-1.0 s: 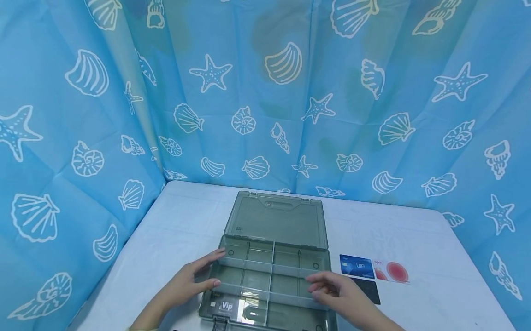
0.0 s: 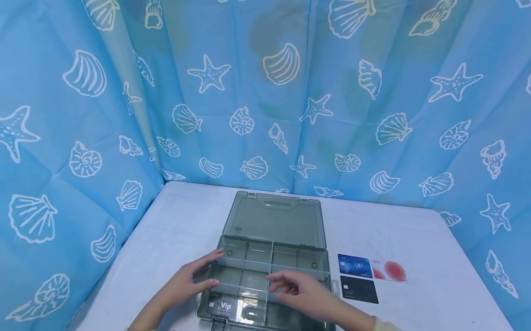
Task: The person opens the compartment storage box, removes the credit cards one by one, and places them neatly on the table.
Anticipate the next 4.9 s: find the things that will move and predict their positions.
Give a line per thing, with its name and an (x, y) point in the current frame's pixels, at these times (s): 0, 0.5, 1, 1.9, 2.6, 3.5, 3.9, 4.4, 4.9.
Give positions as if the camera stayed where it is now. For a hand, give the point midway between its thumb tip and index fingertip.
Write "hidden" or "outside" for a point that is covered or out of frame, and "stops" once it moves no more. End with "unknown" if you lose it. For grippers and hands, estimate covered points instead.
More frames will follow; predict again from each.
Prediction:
right hand: (274, 281) (256, 289) (248, 294) (243, 296) (244, 294) (229, 287) (226, 289) (228, 290) (232, 290)

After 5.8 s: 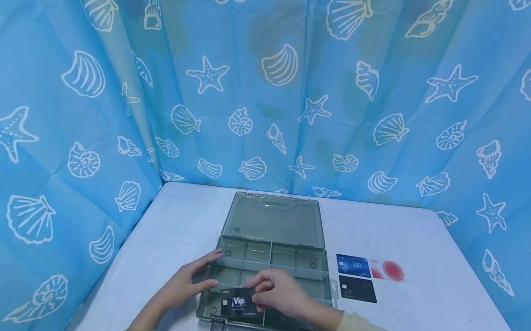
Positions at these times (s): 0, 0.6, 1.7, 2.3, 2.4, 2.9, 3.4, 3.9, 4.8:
black Vip card with bold white lettering: (238, 303) (253, 298) (287, 294) (311, 290) (318, 290) (340, 287) (361, 288) (382, 292) (398, 296)
right hand: (254, 288) (269, 284) (302, 278) (325, 275) (330, 274) (352, 271) (371, 271) (390, 277) (404, 284)

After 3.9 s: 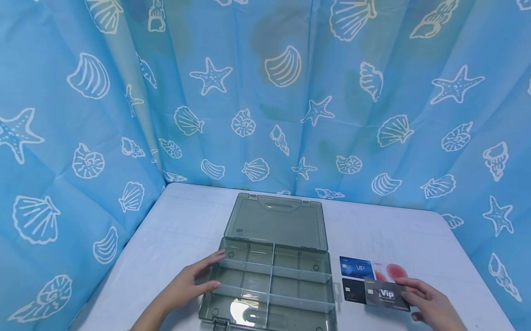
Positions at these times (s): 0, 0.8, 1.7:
black Vip card with bold white lettering: (386, 295) (402, 300) (399, 300)
right hand: (394, 280) (408, 287) (405, 289)

